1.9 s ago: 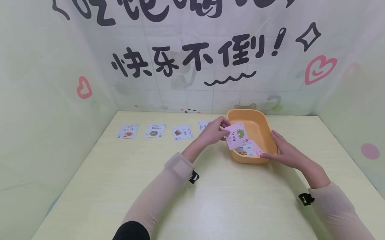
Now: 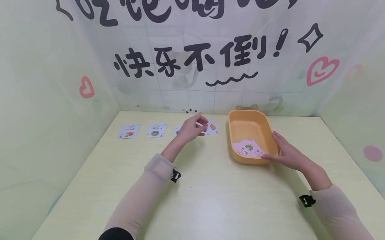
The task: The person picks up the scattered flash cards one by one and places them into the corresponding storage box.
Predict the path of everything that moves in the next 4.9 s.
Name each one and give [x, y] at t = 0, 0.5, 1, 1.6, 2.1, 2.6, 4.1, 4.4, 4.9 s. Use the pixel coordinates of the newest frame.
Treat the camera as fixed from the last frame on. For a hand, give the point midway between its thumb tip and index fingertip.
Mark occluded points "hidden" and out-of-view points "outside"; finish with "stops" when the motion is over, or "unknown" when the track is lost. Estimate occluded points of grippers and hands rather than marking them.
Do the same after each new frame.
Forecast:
pale blue salad flash card: [156, 131] [156, 131] [156, 131] [158, 130] [158, 131] [157, 131] [169, 123] [177, 120] [193, 119]
left hand: [202, 125] [170, 122] [154, 125] [151, 132] [150, 132] [146, 131] [156, 120] [163, 117] [180, 115]

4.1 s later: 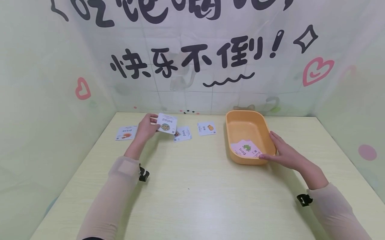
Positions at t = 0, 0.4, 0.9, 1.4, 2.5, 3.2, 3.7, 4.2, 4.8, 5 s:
pale blue salad flash card: [167, 124] [174, 121] [191, 120] [212, 124] [244, 150] stops
left hand: [153, 121] [161, 118] [177, 116] [198, 119] [214, 133] [183, 128] [172, 132] stops

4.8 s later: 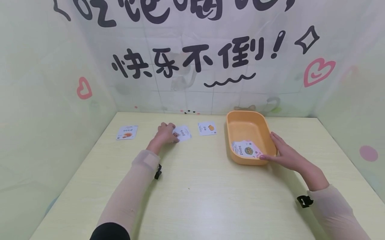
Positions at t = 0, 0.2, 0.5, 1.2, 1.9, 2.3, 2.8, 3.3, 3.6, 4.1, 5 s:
pale blue pork flash card: [182, 133] [181, 134] [181, 134] [193, 130] [227, 132] [239, 139] [252, 149] stops
left hand: [171, 133] [170, 132] [169, 131] [181, 127] [214, 127] [227, 132] [220, 132] [195, 126] [177, 123] [148, 122] [127, 134]

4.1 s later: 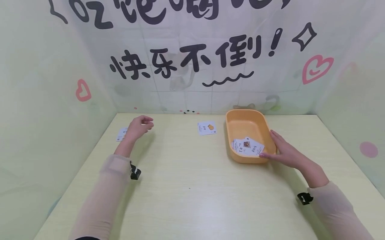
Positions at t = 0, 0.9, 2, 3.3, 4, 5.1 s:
pale blue pizza flash card: [122, 135] [131, 133] [135, 142] [162, 132] [196, 127] [236, 140]
left hand: [147, 122] [127, 135] [129, 139] [154, 123] [187, 119] [226, 129]

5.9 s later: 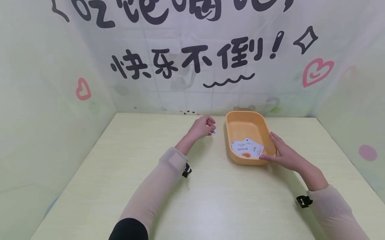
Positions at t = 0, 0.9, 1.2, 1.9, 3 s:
pale blue pie flash card: [212, 132] [207, 130] [207, 132] [204, 130] [241, 146]
left hand: [210, 125] [196, 135] [197, 134] [192, 126] unknown

